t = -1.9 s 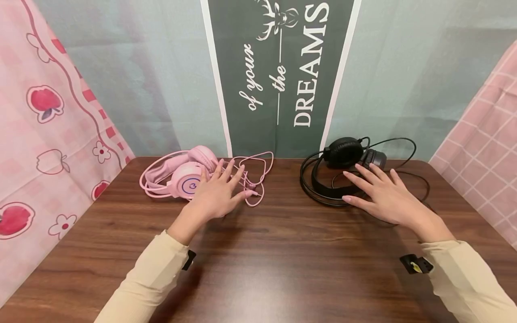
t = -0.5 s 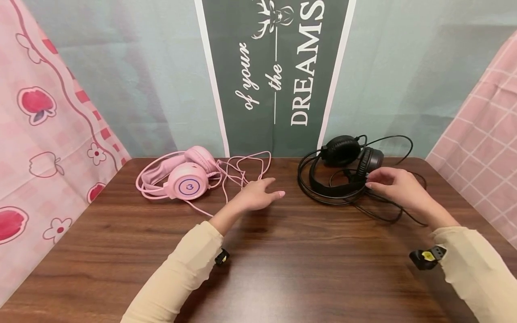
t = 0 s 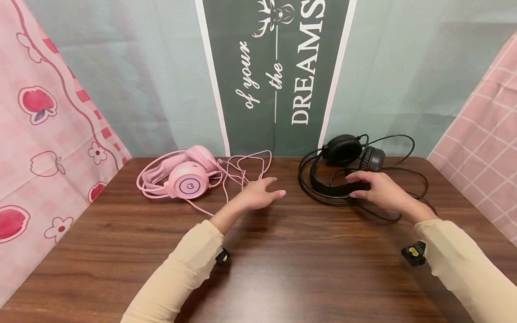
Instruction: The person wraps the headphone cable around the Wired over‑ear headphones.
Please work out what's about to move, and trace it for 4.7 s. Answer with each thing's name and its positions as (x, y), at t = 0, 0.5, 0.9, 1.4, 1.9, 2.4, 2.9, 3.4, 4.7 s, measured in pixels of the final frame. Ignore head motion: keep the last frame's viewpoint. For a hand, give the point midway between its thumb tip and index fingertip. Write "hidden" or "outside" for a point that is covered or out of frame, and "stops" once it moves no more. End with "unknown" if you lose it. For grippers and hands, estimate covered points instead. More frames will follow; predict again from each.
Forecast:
black wired over-ear headphones: (343, 167) (343, 168) (342, 169) (341, 169) (322, 176) (305, 185) (299, 186) (302, 187) (296, 189)
left hand: (286, 185) (287, 187) (287, 188) (288, 187) (281, 187) (271, 192) (271, 193) (265, 192) (256, 190)
right hand: (357, 188) (351, 196) (340, 197) (337, 200) (313, 208) (283, 218) (311, 181) (346, 173) (340, 183)

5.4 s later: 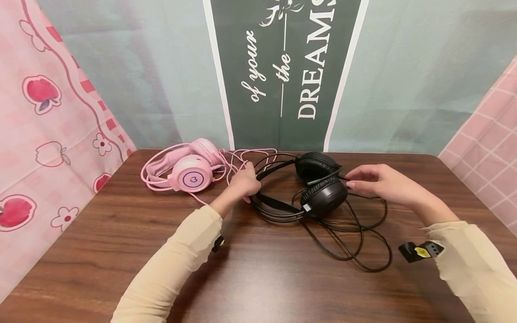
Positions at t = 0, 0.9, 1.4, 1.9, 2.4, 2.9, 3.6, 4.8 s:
black wired over-ear headphones: (304, 187) (299, 191) (298, 190) (297, 189) (291, 170) (275, 163) (249, 153) (235, 154)
left hand: (258, 177) (253, 180) (255, 181) (251, 186) (244, 174) (225, 171) (204, 165) (188, 164)
right hand: (355, 183) (359, 181) (359, 180) (368, 171) (389, 157) (383, 169) (365, 215) (387, 190)

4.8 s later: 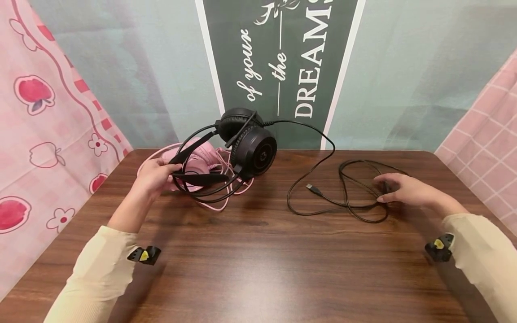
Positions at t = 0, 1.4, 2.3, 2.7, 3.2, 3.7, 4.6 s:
black wired over-ear headphones: (231, 154) (240, 154) (222, 146) (213, 140) (210, 138) (223, 155) (282, 201)
left hand: (183, 166) (193, 171) (173, 165) (169, 164) (167, 165) (172, 167) (226, 177)
right hand: (383, 189) (372, 188) (380, 178) (382, 177) (387, 172) (384, 167) (340, 149)

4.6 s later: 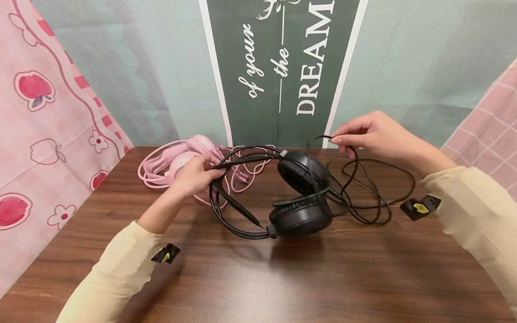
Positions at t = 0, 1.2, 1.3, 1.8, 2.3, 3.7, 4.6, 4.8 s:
black wired over-ear headphones: (281, 195) (297, 194) (293, 188) (281, 165) (260, 140) (239, 132) (258, 147) (266, 153)
left hand: (226, 170) (235, 174) (234, 173) (224, 169) (211, 165) (196, 160) (212, 165) (217, 167)
right hand: (340, 142) (336, 161) (339, 164) (342, 167) (351, 173) (367, 179) (344, 173) (338, 167)

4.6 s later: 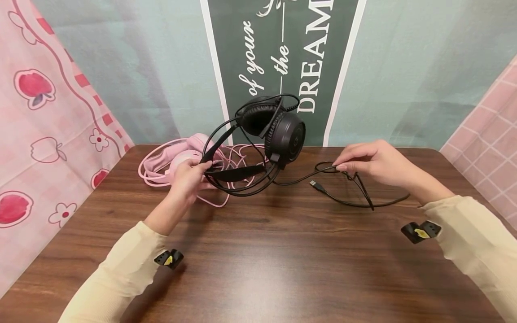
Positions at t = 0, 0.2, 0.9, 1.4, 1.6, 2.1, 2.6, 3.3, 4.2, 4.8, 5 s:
black wired over-ear headphones: (258, 144) (266, 150) (271, 158) (277, 165) (282, 170) (284, 178) (282, 182) (281, 182) (279, 184) (272, 166) (264, 155)
left hand: (213, 162) (217, 164) (222, 167) (229, 170) (232, 172) (233, 176) (230, 179) (230, 181) (224, 180) (218, 174) (216, 174)
right hand: (345, 169) (338, 163) (325, 163) (321, 155) (324, 152) (331, 148) (335, 154) (354, 150) (376, 142) (363, 168) (350, 177)

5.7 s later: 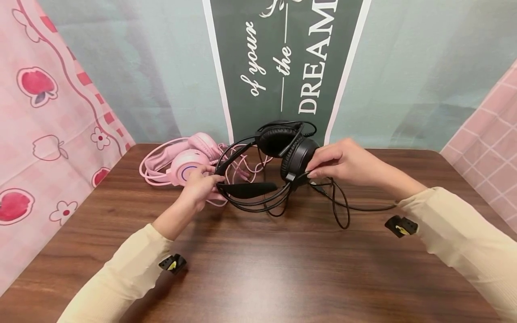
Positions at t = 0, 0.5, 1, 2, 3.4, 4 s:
black wired over-ear headphones: (272, 164) (280, 178) (289, 190) (285, 192) (301, 208) (310, 220)
left hand: (226, 176) (231, 180) (238, 184) (234, 186) (247, 191) (257, 195)
right hand: (315, 175) (318, 162) (330, 147) (336, 140) (340, 142) (320, 151)

